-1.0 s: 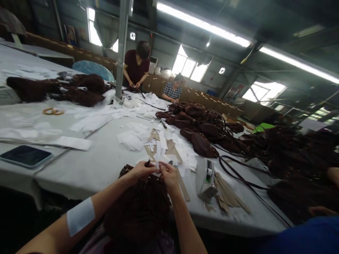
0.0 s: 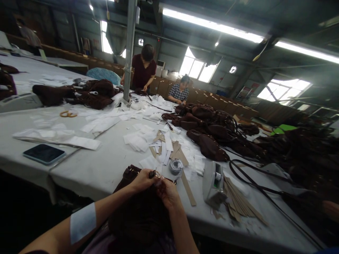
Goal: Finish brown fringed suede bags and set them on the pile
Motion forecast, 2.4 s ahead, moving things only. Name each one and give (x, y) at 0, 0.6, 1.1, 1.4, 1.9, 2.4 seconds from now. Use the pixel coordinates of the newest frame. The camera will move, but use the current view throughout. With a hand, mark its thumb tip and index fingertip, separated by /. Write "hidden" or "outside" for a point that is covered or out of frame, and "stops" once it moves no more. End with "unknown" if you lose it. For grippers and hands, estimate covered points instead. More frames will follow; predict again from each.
white tissue wrapping piece: (160, 178) (166, 171) (162, 172) (172, 178) (160, 175) (170, 179)
left hand: (160, 177)/(155, 182) (161, 170)/(158, 175) (160, 173)/(157, 174) (159, 170)/(154, 173) (158, 175)/(157, 178) (156, 170)/(155, 173)
right hand: (161, 175)/(160, 178) (171, 173)/(170, 173) (166, 172)/(165, 173) (168, 174)/(168, 175) (159, 177)/(157, 174) (170, 176)/(163, 179)

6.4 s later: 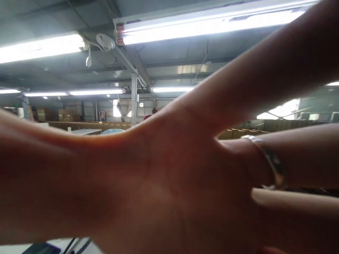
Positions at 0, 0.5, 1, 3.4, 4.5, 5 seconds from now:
white tissue wrapping piece: hidden hidden outside hidden (190, 252) (181, 240)

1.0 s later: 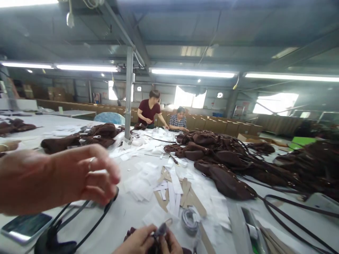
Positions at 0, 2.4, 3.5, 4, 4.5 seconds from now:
brown fringed suede bag: (156, 247) hidden (166, 248) (159, 235) (152, 233)
white tissue wrapping piece: (160, 227) hidden (173, 214) (167, 206) (161, 198)

